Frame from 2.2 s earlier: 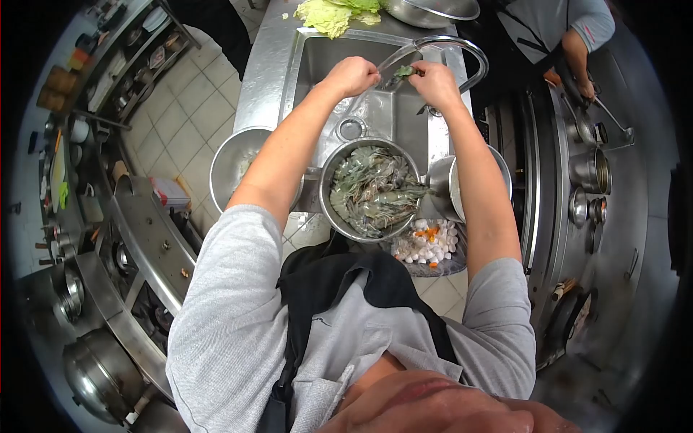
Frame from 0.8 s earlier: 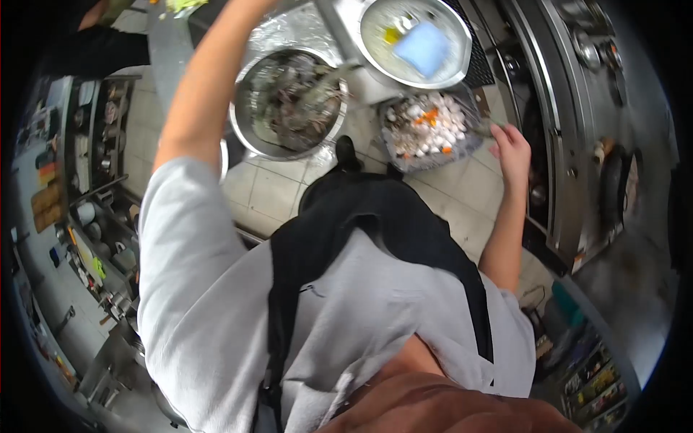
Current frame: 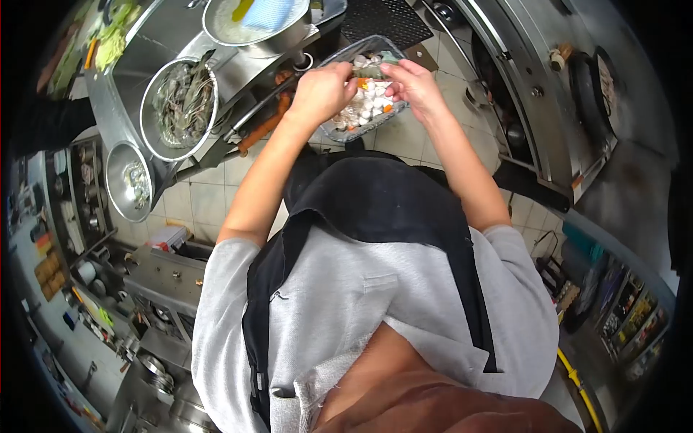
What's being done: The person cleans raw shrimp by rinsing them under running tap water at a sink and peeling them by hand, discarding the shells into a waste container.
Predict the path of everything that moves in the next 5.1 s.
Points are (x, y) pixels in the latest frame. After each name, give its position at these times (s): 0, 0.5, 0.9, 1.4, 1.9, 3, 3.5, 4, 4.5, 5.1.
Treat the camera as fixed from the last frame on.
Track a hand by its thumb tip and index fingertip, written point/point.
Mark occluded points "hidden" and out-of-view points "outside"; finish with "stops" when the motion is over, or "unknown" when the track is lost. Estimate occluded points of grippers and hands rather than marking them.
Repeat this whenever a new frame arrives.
raw grey shrimp: (368, 71) (377, 62) (376, 70) (366, 89) (363, 91) (358, 87) (361, 91) (362, 83) (369, 66) (364, 75)
left hand: (354, 80)/(347, 78) (345, 74)/(343, 85) (358, 62)/(373, 62) (349, 77)/(360, 72) (342, 80)/(357, 77) (362, 97)/(356, 94) (354, 90)/(357, 93) (353, 86)/(348, 84) (338, 72)/(329, 65) (358, 94)/(358, 75)
right hand: (384, 66)/(384, 70) (374, 73)/(381, 67) (381, 75)/(381, 76) (376, 86)/(376, 88) (373, 89)/(374, 92) (357, 85)/(361, 86) (360, 81)/(358, 87) (361, 71)/(361, 79) (384, 54)/(378, 58) (360, 83)/(357, 86)

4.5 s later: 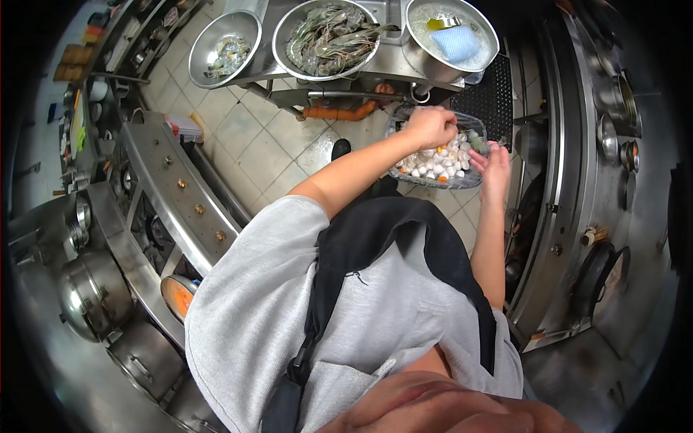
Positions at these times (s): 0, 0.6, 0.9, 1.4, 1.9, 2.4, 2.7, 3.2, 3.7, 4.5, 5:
raw grey shrimp: (478, 143) (470, 146) (466, 145) (464, 136) (466, 138) (473, 140) (461, 140) (446, 129) (224, 41) hidden hidden
raw grey shrimp: hidden hidden hidden hidden hidden hidden hidden hidden hidden (389, 42) (458, 138)
left hand: (457, 128)/(454, 118) (456, 155)/(466, 142) (457, 152)/(465, 140) (457, 136)/(462, 132) (453, 127)/(450, 125) (467, 140)/(469, 129) (446, 129)/(445, 120) (435, 139)/(429, 136) (237, 40)/(232, 35) (381, 61)/(365, 41) (450, 140)/(462, 124)
right hand: (495, 144)/(487, 143) (462, 148)/(457, 148) (465, 150)/(460, 149) (473, 143)/(472, 137) (468, 145)/(469, 137) (469, 146)/(469, 138) (469, 146)/(469, 138) (455, 136)/(452, 129) (442, 137)/(438, 137) (454, 112)/(453, 104) (456, 147)/(453, 143)

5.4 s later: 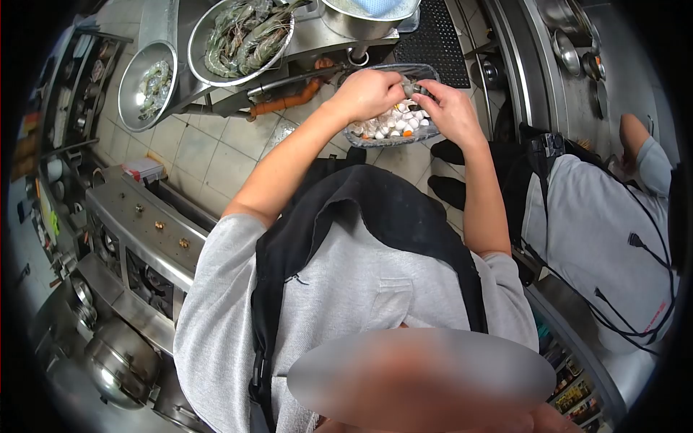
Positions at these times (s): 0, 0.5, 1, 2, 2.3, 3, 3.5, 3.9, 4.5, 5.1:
raw grey shrimp: (410, 88) (409, 83) (391, 83) (421, 97) (430, 91) (427, 89) (456, 86) (473, 67) outside outside
left hand: (397, 90)/(393, 88) (385, 74)/(398, 88) (389, 91)/(387, 92) (393, 85)/(382, 84) (407, 88)/(408, 74) (401, 81)/(399, 77) (402, 79)/(404, 66) outside outside outside
right hand: (417, 97)/(420, 86) (420, 99)/(425, 88) (397, 90)/(394, 97) (426, 97)/(422, 101) (439, 102)/(441, 90) (436, 100)/(437, 86) (459, 99)/(463, 87) (474, 77)/(478, 67) outside outside

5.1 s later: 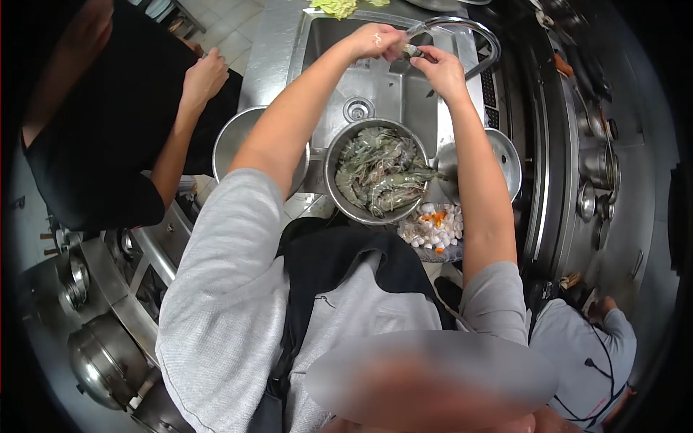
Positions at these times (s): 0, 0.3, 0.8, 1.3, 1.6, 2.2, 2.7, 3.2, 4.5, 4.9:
raw grey shrimp: (412, 51) (406, 46) (422, 47) (557, 158) (527, 255) (479, 261) (457, 267) (456, 271) (473, 260) (465, 255)
chrome faucet handle: (431, 93) (431, 93) (431, 93) (437, 88) (444, 83) hidden hidden hidden hidden hidden
left hand: (407, 42)/(398, 47) (408, 43)/(403, 47) (400, 43)/(398, 46) (430, 96)/(426, 87) (435, 72)/(433, 68) (482, 168)/(476, 155) (458, 256)/(457, 257) (445, 244)/(447, 243) (460, 256)/(453, 261) (457, 266)/(455, 257)
right hand: (413, 61)/(418, 50) (406, 56)/(411, 47) (426, 57)/(431, 46) (555, 171)/(563, 158) (530, 261)/(537, 251) (483, 266)/(485, 261) (465, 271)/(464, 267) (465, 274)/(461, 272) (473, 267)/(473, 264) (465, 259)/(462, 257)

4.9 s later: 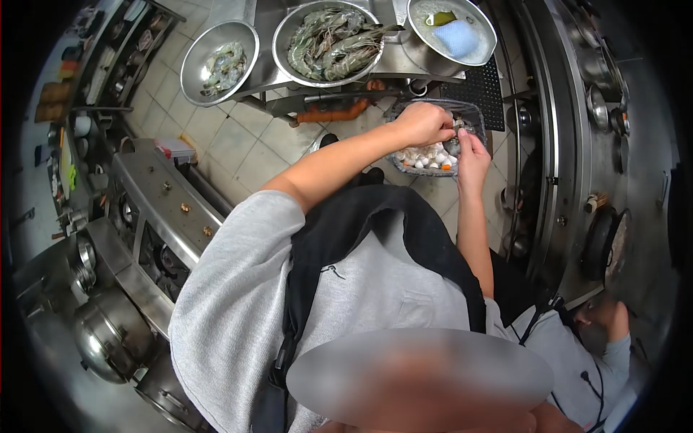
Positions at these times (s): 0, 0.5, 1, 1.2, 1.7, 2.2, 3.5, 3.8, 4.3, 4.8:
raw grey shrimp: (459, 132) (459, 134) (455, 146) (457, 137) (465, 129) (474, 120) (457, 126) (450, 116) (464, 127) (469, 125)
left hand: (451, 145)/(447, 137) (454, 141)/(450, 137) (450, 133)/(447, 140) (450, 130)/(447, 133) (452, 109)/(453, 112) (463, 133)/(463, 110) (450, 125)/(459, 122) (451, 125)/(451, 117) (441, 125)/(439, 116) (462, 135)/(454, 133)
right hand: (460, 137)/(456, 137) (459, 132)/(456, 137) (465, 131)/(463, 138) (464, 127)/(461, 128) (480, 125)/(473, 124) (472, 124)/(467, 123) (471, 134)/(460, 132) (461, 132)/(462, 123) (472, 134)/(467, 130) (476, 130)/(473, 124)

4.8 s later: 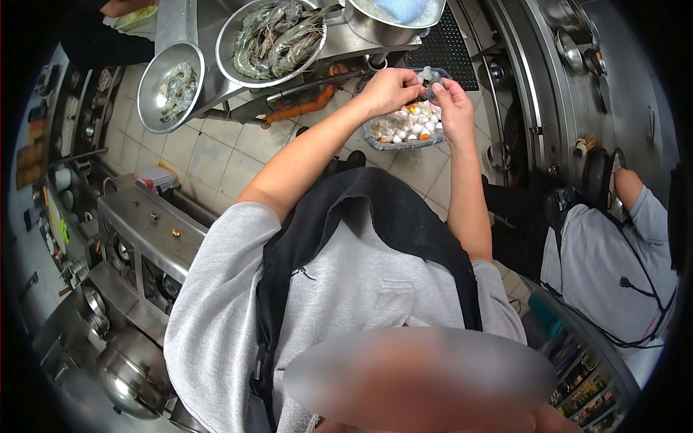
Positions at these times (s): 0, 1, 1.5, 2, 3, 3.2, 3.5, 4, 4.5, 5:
raw grey shrimp: (429, 81) (197, 73) hidden hidden hidden hidden hidden hidden hidden hidden
raw grey shrimp: hidden hidden (248, 34) (297, 15) (423, 98) (427, 99) (422, 98) (432, 85) (414, 102) (422, 112)
left hand: (423, 92)/(416, 92) (213, 91)/(205, 93) (245, 52)/(236, 42) (303, 10)/(289, 3) (413, 104)/(420, 90) (417, 100)/(416, 92) (407, 78)/(408, 90) (422, 80)/(430, 91) (412, 95)/(407, 101) (401, 106)/(399, 88)
right hand: (437, 84)/(432, 79) (403, 123)/(399, 124) (406, 131)/(402, 133) (431, 97)/(432, 89) (426, 107)/(424, 98) (430, 110)/(433, 98) (434, 114)/(439, 101) (444, 88)/(441, 89) (418, 97)/(413, 100) (428, 116)/(430, 112)

